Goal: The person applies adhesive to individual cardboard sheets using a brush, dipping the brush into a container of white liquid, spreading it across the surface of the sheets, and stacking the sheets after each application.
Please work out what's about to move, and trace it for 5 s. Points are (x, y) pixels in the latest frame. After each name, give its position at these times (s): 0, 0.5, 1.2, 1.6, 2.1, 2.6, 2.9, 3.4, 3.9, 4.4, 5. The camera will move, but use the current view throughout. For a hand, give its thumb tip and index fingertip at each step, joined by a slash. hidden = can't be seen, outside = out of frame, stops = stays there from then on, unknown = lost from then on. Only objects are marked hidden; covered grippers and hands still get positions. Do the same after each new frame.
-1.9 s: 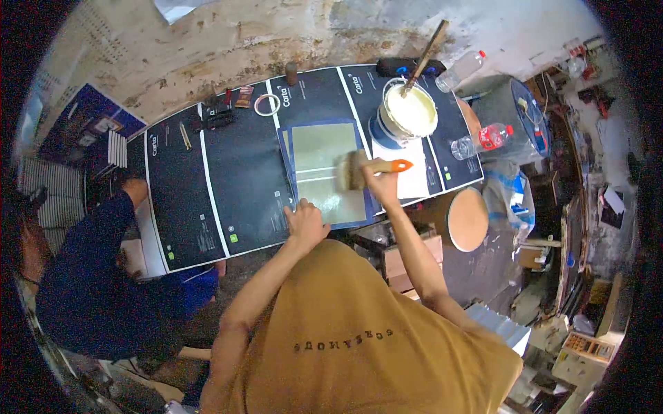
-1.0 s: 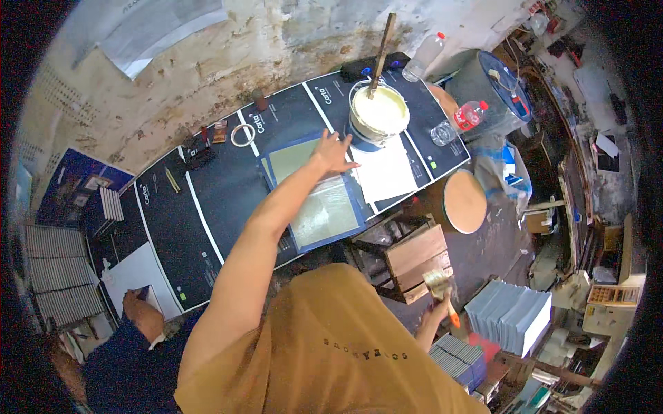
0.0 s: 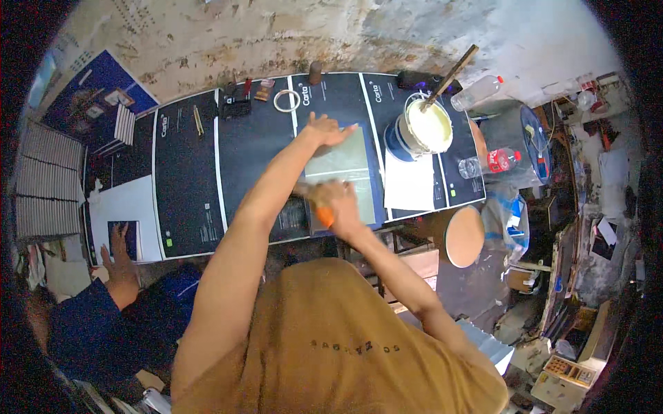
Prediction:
orange-handled glue brush: (315, 202) (332, 215) (376, 245) (428, 239) (370, 136) (309, 93) (296, 106) (367, 151) (385, 155) (407, 196) (439, 279)
left hand: (356, 127)/(333, 126) (361, 128)/(337, 127) (360, 129)/(338, 129) (351, 146)/(338, 135) (344, 213)/(330, 201) (337, 224)/(327, 207) (337, 225)/(328, 203) (338, 223)/(329, 206) (341, 223)/(330, 205) (339, 222)/(331, 207) (306, 177)/(288, 165)
right hand: (319, 206)/(311, 196) (335, 220)/(326, 208) (381, 247)/(369, 236) (426, 239)/(426, 233) (359, 138)/(370, 137) (300, 115)/(314, 105) (289, 123)/(299, 110) (361, 163)/(370, 152) (374, 169)/(386, 162) (400, 185)/(402, 194) (443, 268)/(440, 276)

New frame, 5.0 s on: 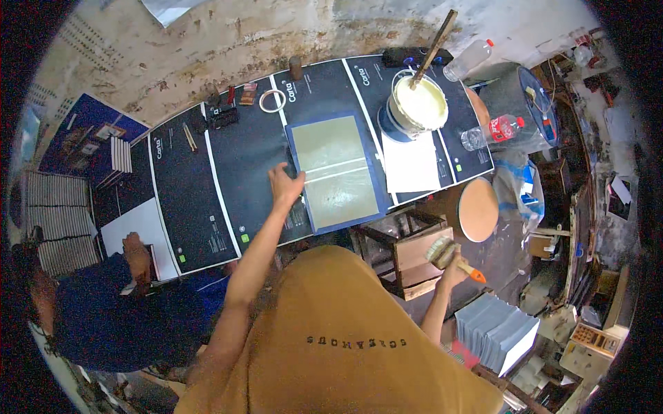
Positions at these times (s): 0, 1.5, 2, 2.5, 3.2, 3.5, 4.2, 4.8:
orange-handled glue brush: (454, 261) (460, 207) (448, 200) (490, 146) (425, 99) (439, 88) (359, 111) (362, 168)
blue-edged cardboard sheet: (336, 171) (219, 214) stops
left hand: (303, 175)/(284, 165) (252, 181)/(230, 167) (328, 197)/(315, 151) (270, 206)/(268, 199) (258, 279)/(255, 276) (258, 278)/(255, 277) (331, 220)/(313, 186) (335, 227)/(315, 187)
right hand: (457, 249)/(454, 257) (469, 202)/(460, 195) (458, 196)/(450, 187) (493, 146)/(485, 141) (427, 91)/(430, 92) (432, 81)/(438, 90) (352, 110)/(350, 95) (357, 164)/(366, 163)

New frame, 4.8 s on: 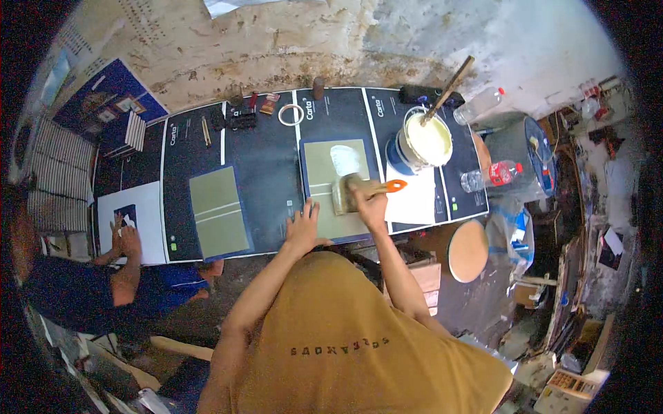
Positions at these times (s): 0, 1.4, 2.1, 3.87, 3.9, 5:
orange-handled glue brush: (365, 191) (368, 213) (378, 143) (351, 108) (350, 107) (388, 201)
right hand: (361, 188)/(369, 188) (363, 211)/(370, 213) (365, 154)/(369, 151) (339, 117)/(346, 114) (339, 117)/(346, 115) (378, 196)/(383, 196)

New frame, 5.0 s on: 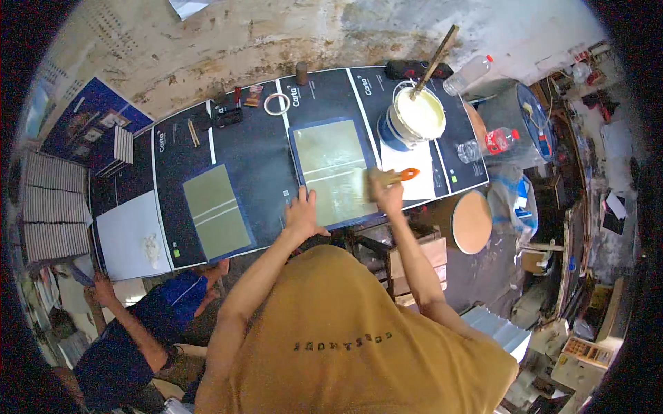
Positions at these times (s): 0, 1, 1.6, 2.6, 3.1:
orange-handled glue brush: (385, 180) (415, 193) (360, 149) (282, 93) (313, 157)
left hand: (326, 234)/(312, 192) (325, 233)/(311, 191) (324, 234)/(311, 189) (319, 223)/(306, 192) (332, 108)/(319, 129)
right hand: (374, 176)/(380, 175) (400, 190)/(407, 195) (356, 149)/(362, 143) (285, 103)/(289, 92) (316, 164)/(307, 158)

